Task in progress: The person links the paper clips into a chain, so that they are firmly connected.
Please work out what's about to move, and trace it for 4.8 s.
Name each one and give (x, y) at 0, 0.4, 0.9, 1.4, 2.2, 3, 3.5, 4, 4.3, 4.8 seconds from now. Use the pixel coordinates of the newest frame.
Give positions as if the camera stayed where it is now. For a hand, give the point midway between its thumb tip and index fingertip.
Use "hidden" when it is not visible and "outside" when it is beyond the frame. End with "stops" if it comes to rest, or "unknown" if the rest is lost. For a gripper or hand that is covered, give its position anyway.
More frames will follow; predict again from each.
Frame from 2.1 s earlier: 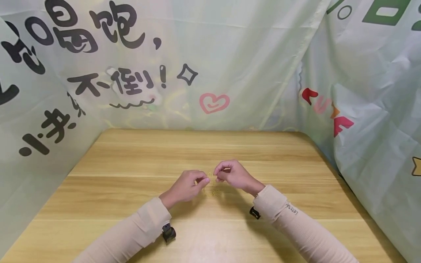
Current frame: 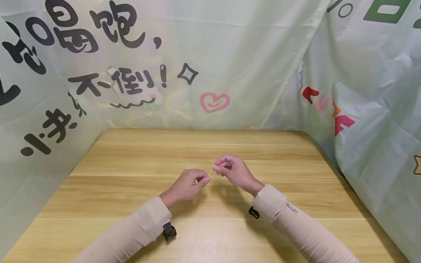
yellow paper clip chain: (205, 185) (205, 185) (205, 184) (207, 182) (206, 182) (206, 182) (207, 182) (206, 180) (207, 181) (207, 176)

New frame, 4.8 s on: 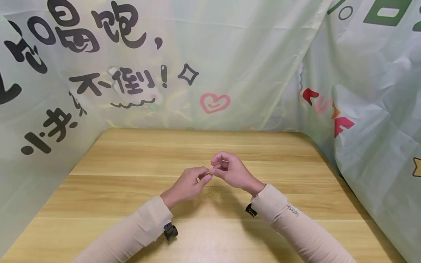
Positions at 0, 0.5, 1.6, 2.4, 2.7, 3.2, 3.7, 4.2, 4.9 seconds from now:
yellow paper clip chain: (207, 176) (207, 178) (189, 192) (186, 195) (185, 195) (188, 194) (191, 194) stops
yellow paper clip: hidden hidden (204, 184) (201, 179) (200, 181) (205, 177) (211, 178) (210, 175) (206, 176)
left hand: (214, 179) (213, 179) (195, 186) (191, 188) (191, 188) (192, 190) (195, 191) stops
right hand: (214, 169) (217, 165) (206, 178) (205, 178) (209, 180) (205, 175) (209, 173) (214, 178) (208, 179)

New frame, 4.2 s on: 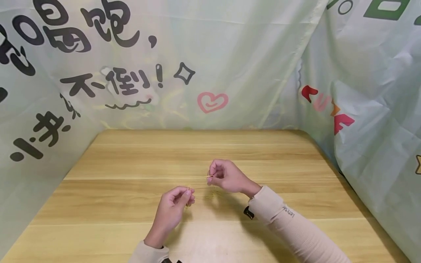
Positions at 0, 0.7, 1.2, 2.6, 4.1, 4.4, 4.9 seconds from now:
yellow paper clip chain: (191, 197) (192, 198) (192, 196) (195, 196) (197, 200) (199, 203) (199, 204)
yellow paper clip: (209, 177) (205, 178) (201, 182) (198, 190) (196, 191) hidden hidden
right hand: (213, 180) (206, 181) (203, 179) (200, 190) (199, 186) (207, 178) (220, 190)

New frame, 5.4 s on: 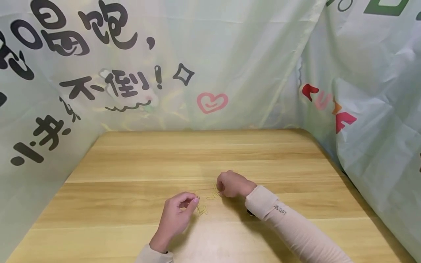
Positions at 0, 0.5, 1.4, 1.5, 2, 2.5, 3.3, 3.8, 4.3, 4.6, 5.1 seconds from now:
yellow paper clip: (218, 192) (213, 187) (210, 179) (209, 180) (210, 180) (208, 181) (206, 182) (203, 187) (201, 192) (200, 194) (197, 195)
right hand: (226, 195) (217, 187) (211, 180) (211, 179) (211, 183) (210, 180) (209, 182) (204, 184) (202, 188) (201, 190) (201, 196)

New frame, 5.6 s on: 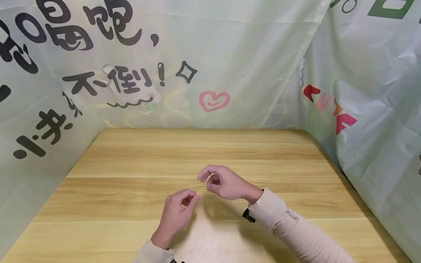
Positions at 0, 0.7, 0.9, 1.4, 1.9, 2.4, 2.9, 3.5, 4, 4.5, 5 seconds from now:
yellow paper clip: hidden hidden hidden (215, 187) (215, 187) (215, 187) (215, 189) (215, 188) (212, 179) (207, 181) (208, 182)
right hand: (206, 185) (198, 188) (199, 185) (215, 176) (219, 186) (219, 189) (228, 188) (223, 190) (213, 182) (208, 185) (210, 186)

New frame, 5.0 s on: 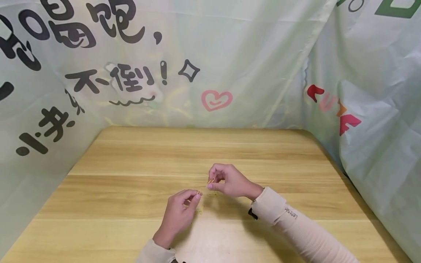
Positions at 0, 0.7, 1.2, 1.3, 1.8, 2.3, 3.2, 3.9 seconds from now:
yellow paper clip: (210, 182) (210, 182) (212, 178) (210, 177) (212, 177) (208, 176) (209, 182) (204, 190)
right hand: (212, 186) (214, 184) (210, 182) (210, 180) (211, 180) (211, 178) (209, 180) (205, 186)

